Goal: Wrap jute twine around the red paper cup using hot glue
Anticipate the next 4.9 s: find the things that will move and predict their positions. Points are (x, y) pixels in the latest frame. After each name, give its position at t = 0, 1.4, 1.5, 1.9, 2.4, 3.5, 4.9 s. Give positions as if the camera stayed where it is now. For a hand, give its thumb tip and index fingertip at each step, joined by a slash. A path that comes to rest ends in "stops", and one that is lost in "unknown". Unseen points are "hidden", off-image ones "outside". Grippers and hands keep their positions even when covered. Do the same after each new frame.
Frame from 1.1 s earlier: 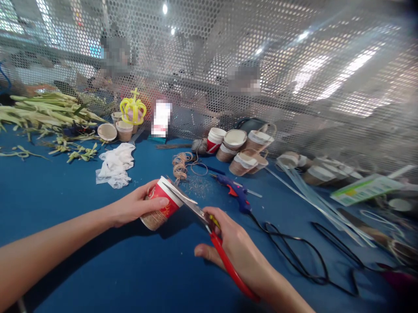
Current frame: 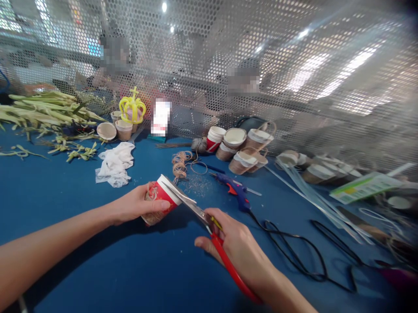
red paper cup partly wrapped in twine: (160, 200) (160, 200) (160, 202) (162, 199) (160, 205) (160, 201) (163, 185)
scissors with red and yellow handles: (212, 228) (212, 227) (211, 225) (211, 228) (210, 226) (211, 230) (223, 224)
left hand: (171, 204)/(167, 199) (161, 180)/(172, 195) (165, 186)/(173, 193) (168, 188)/(171, 186) (170, 202)/(175, 200) (170, 211)/(171, 199) (165, 205)/(163, 167)
right hand: (195, 236)/(203, 223) (194, 238)/(203, 219) (192, 241)/(202, 216) (195, 233)/(203, 223) (192, 242)/(202, 217) (193, 241)/(201, 221) (220, 224)/(222, 217)

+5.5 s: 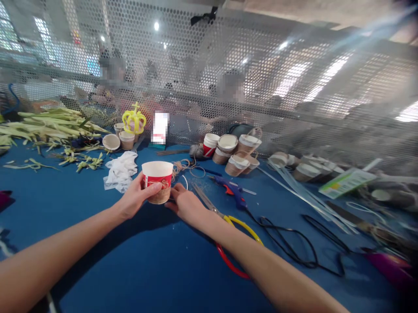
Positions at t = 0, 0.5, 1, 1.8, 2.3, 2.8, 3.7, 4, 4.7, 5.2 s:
red paper cup partly wrapped in twine: (157, 182) (159, 185) (168, 199) (192, 189) (196, 182) (200, 180) (146, 157) (120, 134) (172, 193) (181, 199)
bundle of jute twine: (181, 165) (181, 165) (181, 165) (171, 174) (172, 182) (170, 184) (176, 174) (178, 154) stops
left hand: (161, 183)/(159, 167) (162, 180)/(165, 177) (170, 200)/(173, 184) (166, 193)/(163, 192) (163, 190)/(163, 182) (163, 179)/(156, 165) (141, 152)/(152, 150) (101, 120)/(130, 118) (173, 189)/(176, 183) (180, 211)/(167, 171)

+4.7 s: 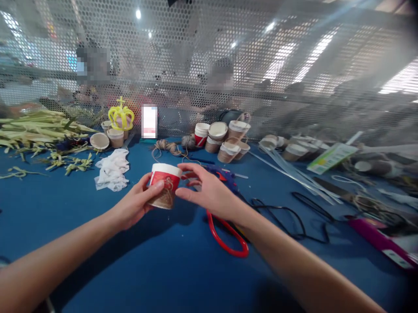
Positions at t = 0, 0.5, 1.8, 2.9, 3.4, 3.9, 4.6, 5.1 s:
red paper cup partly wrapped in twine: (164, 185) (174, 191) (168, 198) (167, 198) stops
blue hot glue gun: (226, 177) (226, 177) (232, 177) (217, 210) stops
left hand: (164, 181)/(167, 175) (172, 202)/(158, 164) (167, 208)/(168, 207) (167, 209)/(169, 210) (167, 209)/(168, 208) (165, 212)/(167, 210) stops
right hand: (177, 189)/(178, 167) (173, 210)/(175, 191) (218, 183)/(219, 191) (213, 219)/(204, 226) unknown

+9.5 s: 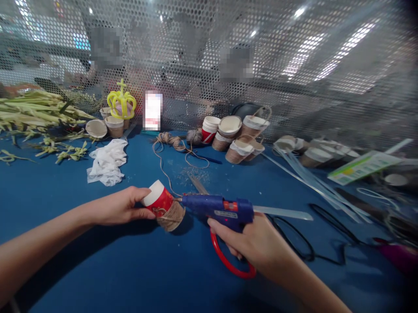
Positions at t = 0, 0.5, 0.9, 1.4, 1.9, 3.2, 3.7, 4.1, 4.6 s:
red paper cup partly wrapped in twine: (164, 206) (163, 206) (164, 205) (165, 199) (163, 193) (163, 216) (163, 217) (164, 218) (167, 222)
blue hot glue gun: (221, 210) (220, 208) (223, 209) (240, 181) (232, 181) (236, 188) stops
left hand: (158, 217)/(164, 214) (157, 216)/(164, 213) (158, 214)/(161, 213) (160, 208)/(163, 206) (159, 201)/(165, 196) (160, 221)/(165, 217) (161, 223)/(165, 219) (162, 223)/(167, 217) (163, 229)/(166, 225)
right hand: (208, 220)/(227, 243) (207, 218)/(229, 241) (208, 221)/(228, 243) (229, 191)/(235, 199) (230, 180)/(240, 191) (188, 201)/(185, 194) (185, 212)/(178, 200) (185, 205)/(181, 200) (185, 201)/(185, 196)

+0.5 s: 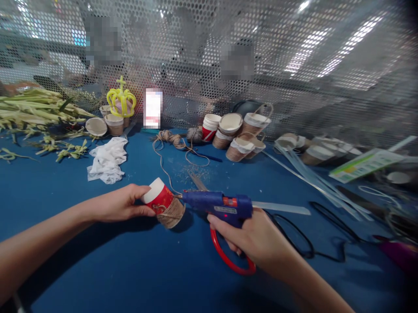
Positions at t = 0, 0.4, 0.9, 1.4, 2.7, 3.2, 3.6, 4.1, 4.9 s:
red paper cup partly wrapped in twine: (163, 203) (164, 203) (165, 197) (163, 191) (163, 214) (163, 215) (164, 216) (167, 219) (169, 220)
blue hot glue gun: (220, 206) (223, 207) (240, 179) (233, 179) (236, 186) stops
left hand: (157, 214)/(164, 211) (158, 212)/(161, 211) (160, 206)/(163, 203) (159, 199)/(165, 194) (160, 219)/(165, 215) (161, 221)/(165, 217) (162, 221)/(167, 215) (163, 226)/(166, 223) (162, 229)/(167, 226)
right hand: (207, 216)/(229, 238) (208, 219)/(228, 241) (229, 188)/(236, 197) (231, 178)/(240, 189) (188, 199)/(185, 192) (185, 210)/(178, 198) (185, 202)/(181, 198) (185, 199)/(185, 194) (183, 203)/(185, 195)

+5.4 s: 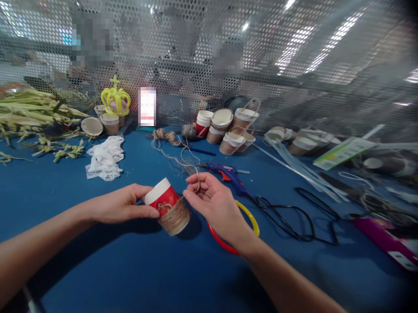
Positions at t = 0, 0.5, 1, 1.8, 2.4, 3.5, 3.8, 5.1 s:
red paper cup partly wrapped in twine: (168, 207) (168, 210) (165, 186) (162, 197) (168, 213) (169, 223) (170, 234) (160, 188)
blue hot glue gun: (228, 174) (228, 174) (228, 174) (228, 174) (228, 174) (228, 174) (228, 174) (229, 160)
left hand: (161, 214)/(166, 213) (161, 217)/(167, 216) (162, 192)/(166, 186) (164, 197)/(168, 199) (170, 212)/(169, 217) (170, 227)/(168, 228) (172, 240)/(171, 241) (163, 192)/(165, 192)
right hand: (183, 191)/(186, 183) (179, 192)/(182, 185) (181, 184)/(174, 178) (178, 191)/(169, 189) (180, 186)/(175, 190) (172, 184)/(170, 187) (145, 174)/(147, 178) (230, 173)/(231, 167)

